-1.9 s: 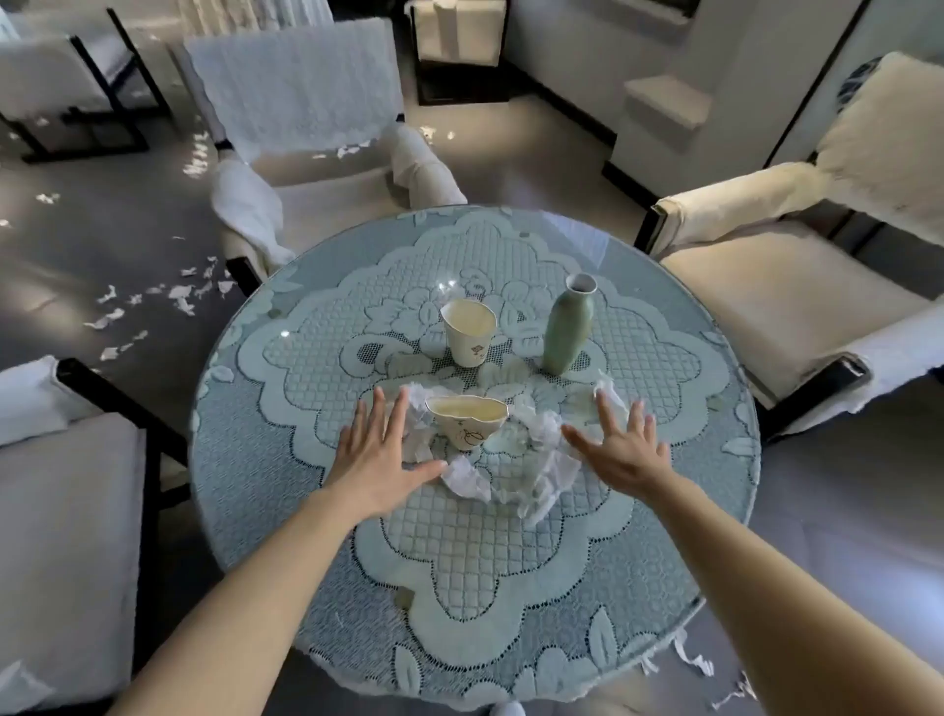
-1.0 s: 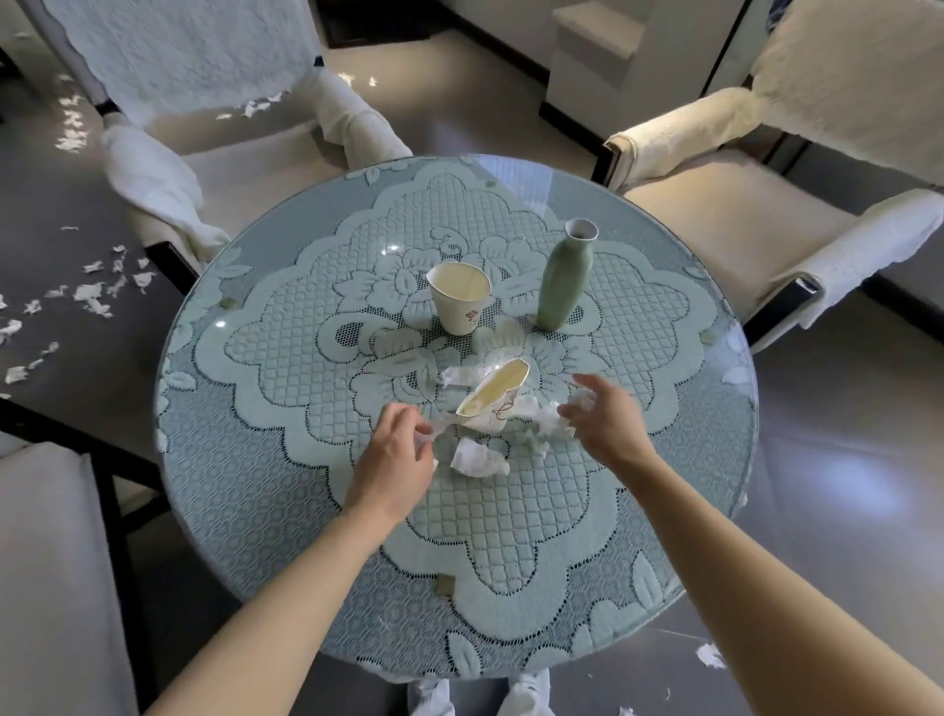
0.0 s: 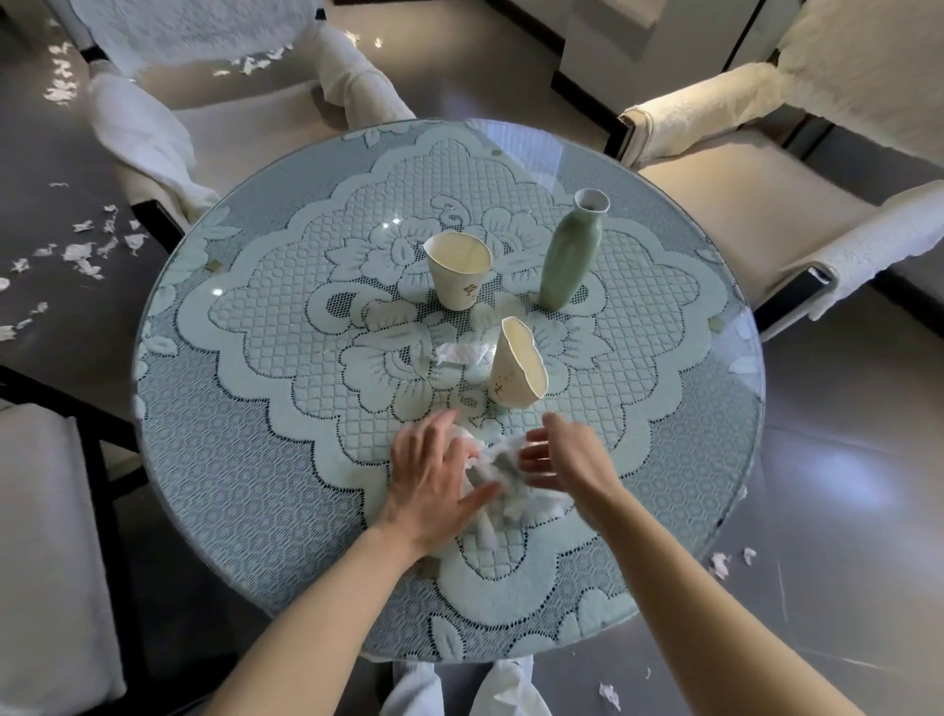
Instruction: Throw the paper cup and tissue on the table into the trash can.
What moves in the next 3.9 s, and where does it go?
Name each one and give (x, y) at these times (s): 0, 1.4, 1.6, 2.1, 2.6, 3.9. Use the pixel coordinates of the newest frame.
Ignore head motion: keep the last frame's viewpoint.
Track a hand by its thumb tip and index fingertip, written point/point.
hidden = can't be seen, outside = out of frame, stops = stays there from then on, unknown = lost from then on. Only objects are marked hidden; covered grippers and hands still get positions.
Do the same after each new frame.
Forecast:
squashed paper cup: (516, 366) (501, 347) (489, 289) (415, 298) (124, 280) outside
white paper cup: (457, 269) (457, 269) (457, 269) (457, 269) (242, 254) outside
small tissue piece: (462, 353) (468, 343) (444, 313) hidden hidden outside
left hand: (498, 470)/(464, 457) (470, 355)/(467, 327) (443, 323)/(441, 325) (344, 276)/(351, 290) (180, 249)/(185, 216) outside
right hand: (539, 423)/(522, 452) (518, 323)/(532, 295) (486, 298)/(501, 236) (396, 287)/(423, 272) (180, 254)/(219, 238) outside

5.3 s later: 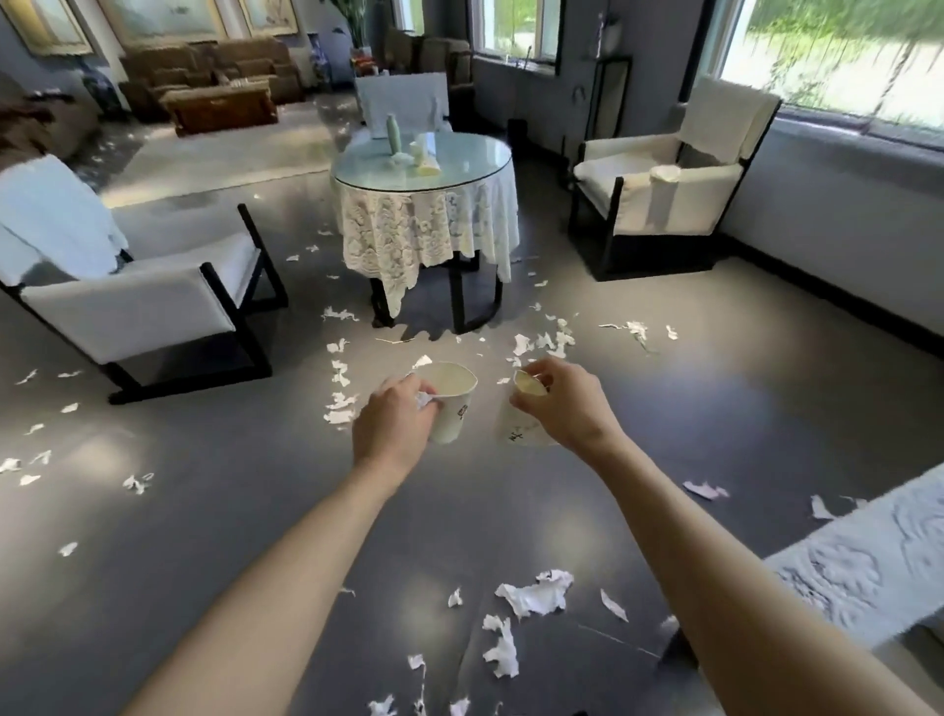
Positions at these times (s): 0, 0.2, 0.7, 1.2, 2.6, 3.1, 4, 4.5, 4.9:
squashed paper cup: (525, 415) (540, 316) (550, 200) (578, 133) (559, 62) (529, 58) (520, 57) (519, 86) (521, 118)
white paper cup: (447, 400) (487, 310) (521, 200) (558, 146) (539, 69) (515, 66) (508, 68) (514, 98) (519, 128)
small tissue piece: (423, 399) (472, 300) (508, 183) (549, 128) (536, 61) (512, 59) hidden hidden hidden
left hand: (431, 393)/(430, 391) (476, 295)/(477, 295) (514, 180)/(512, 181) (554, 125)/(552, 127) (537, 60)/(536, 60) (514, 59)/(513, 59) (506, 59)/(506, 61) (513, 89)/(512, 91) (519, 119)/(518, 122)
right hand: (513, 387)/(521, 370) (540, 300)/(546, 288) (549, 190)/(552, 184) (577, 124)/(581, 121) (558, 56)/(558, 55) (527, 52)/(528, 51) (519, 54)/(520, 54) (522, 84)/(522, 85) (521, 115)/(524, 118)

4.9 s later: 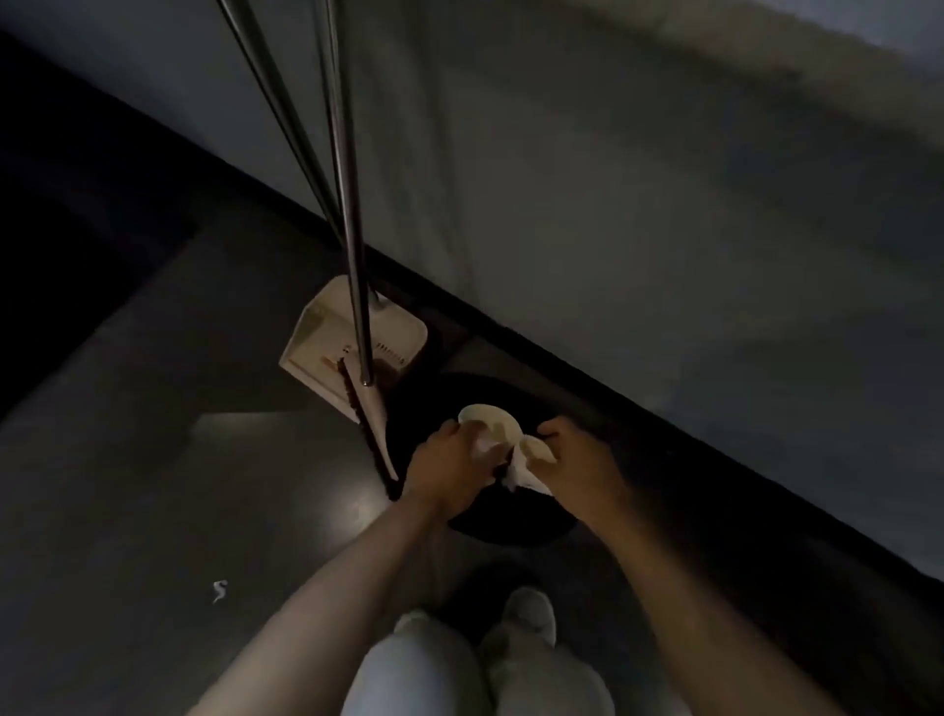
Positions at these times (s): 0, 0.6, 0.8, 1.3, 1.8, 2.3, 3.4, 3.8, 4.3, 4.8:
left hand: (497, 444)/(476, 423) (501, 430)/(481, 361) (578, 401)/(556, 264) unknown
right hand: (524, 449)/(535, 430) (552, 443)/(560, 410) (698, 377)/(725, 295) unknown

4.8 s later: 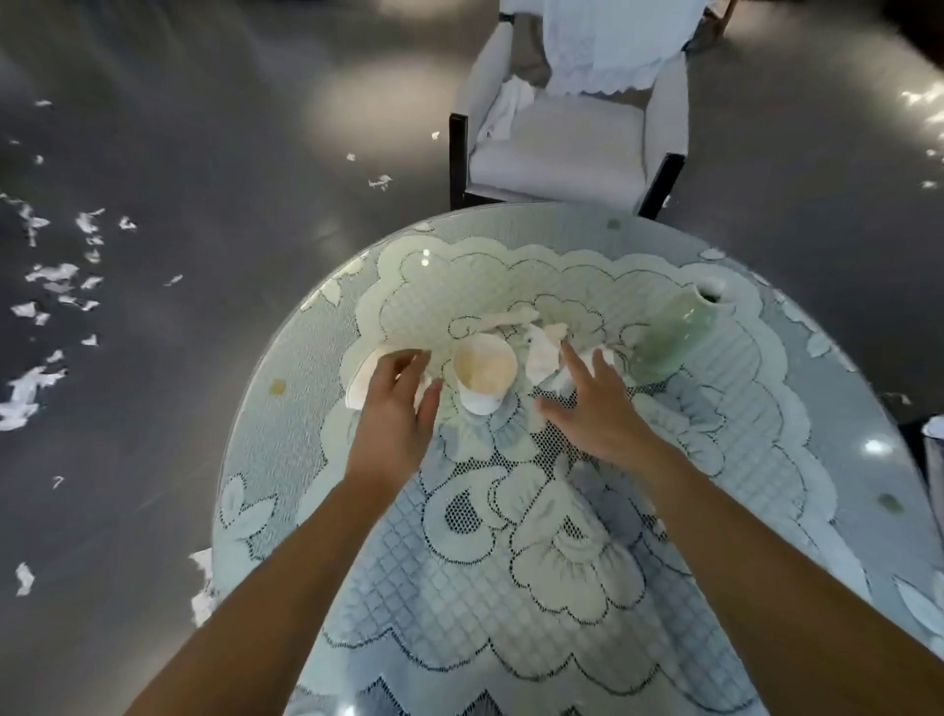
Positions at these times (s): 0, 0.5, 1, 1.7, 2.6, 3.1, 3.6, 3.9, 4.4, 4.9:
white paper cup: (484, 372) (484, 367) (333, 302) (278, 373) outside hidden hidden hidden hidden hidden
crushed paper cup with red logo: (372, 379) (372, 379) (372, 379) (376, 379) outside hidden hidden hidden hidden hidden
crumpled white tissues: (552, 356) (520, 316) (481, 352) hidden hidden hidden hidden hidden hidden hidden
left hand: (431, 384)/(423, 355) (512, 391)/(472, 318) (364, 310)/(298, 256) (305, 380)/(246, 330) outside unknown
right hand: (531, 397)/(566, 339) (490, 328)/(504, 289) (476, 320)/(475, 330) (357, 396)/(396, 339) outside unknown

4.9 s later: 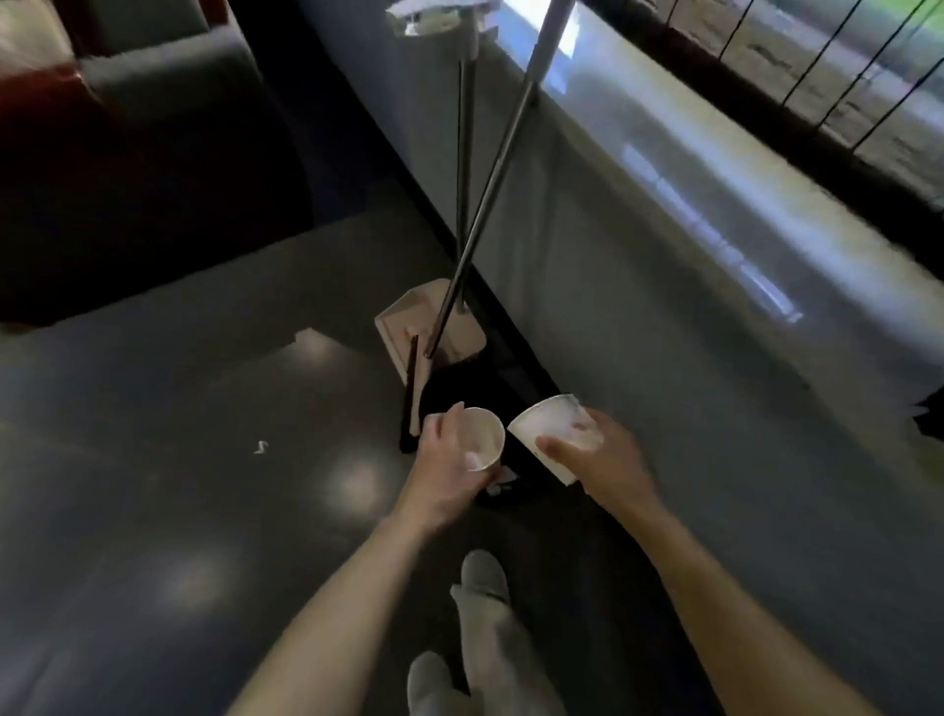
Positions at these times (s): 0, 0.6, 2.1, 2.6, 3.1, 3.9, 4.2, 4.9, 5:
left hand: (503, 458)/(458, 395) (451, 437)/(428, 390) outside outside outside outside outside outside outside
right hand: (536, 437)/(570, 407) (469, 432)/(502, 397) outside outside outside outside outside outside outside

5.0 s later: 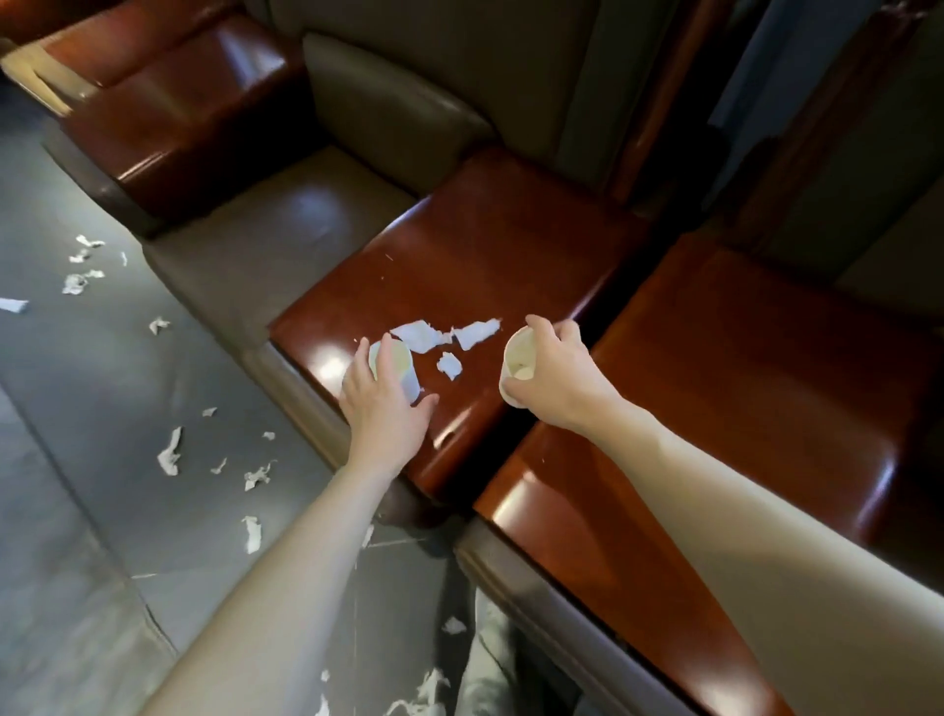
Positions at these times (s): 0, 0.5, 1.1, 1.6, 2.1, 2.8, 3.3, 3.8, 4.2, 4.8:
white paper cup with bent rim: (519, 365) (489, 293) (456, 268) stops
white paper cup: (394, 368) (366, 332) (365, 316) (365, 324) (366, 331) (346, 354) (366, 328) (374, 347) (377, 330) (379, 332)
torn tissue scraps: (447, 341) (447, 341) (447, 341) (447, 341) (424, 331) (428, 411) (487, 275) (454, 419) (461, 240) hidden
left hand: (432, 391)/(378, 335) (381, 326)/(348, 295) (379, 308)/(347, 275) (380, 319)/(350, 283) (379, 327)/(350, 289) (355, 350)/(327, 313) (375, 323)/(344, 284) (383, 345)/(354, 306) (384, 322)/(355, 283) (387, 320)/(360, 284)
right hand: (509, 377)/(531, 313) (473, 305)/(499, 255) (429, 282)/(475, 223) (410, 358)/(441, 316) (420, 322)/(414, 320) (443, 402)/(437, 402) (488, 267)/(475, 266) (454, 414)/(453, 419) (453, 239)/(455, 235) (423, 272)/(469, 229)

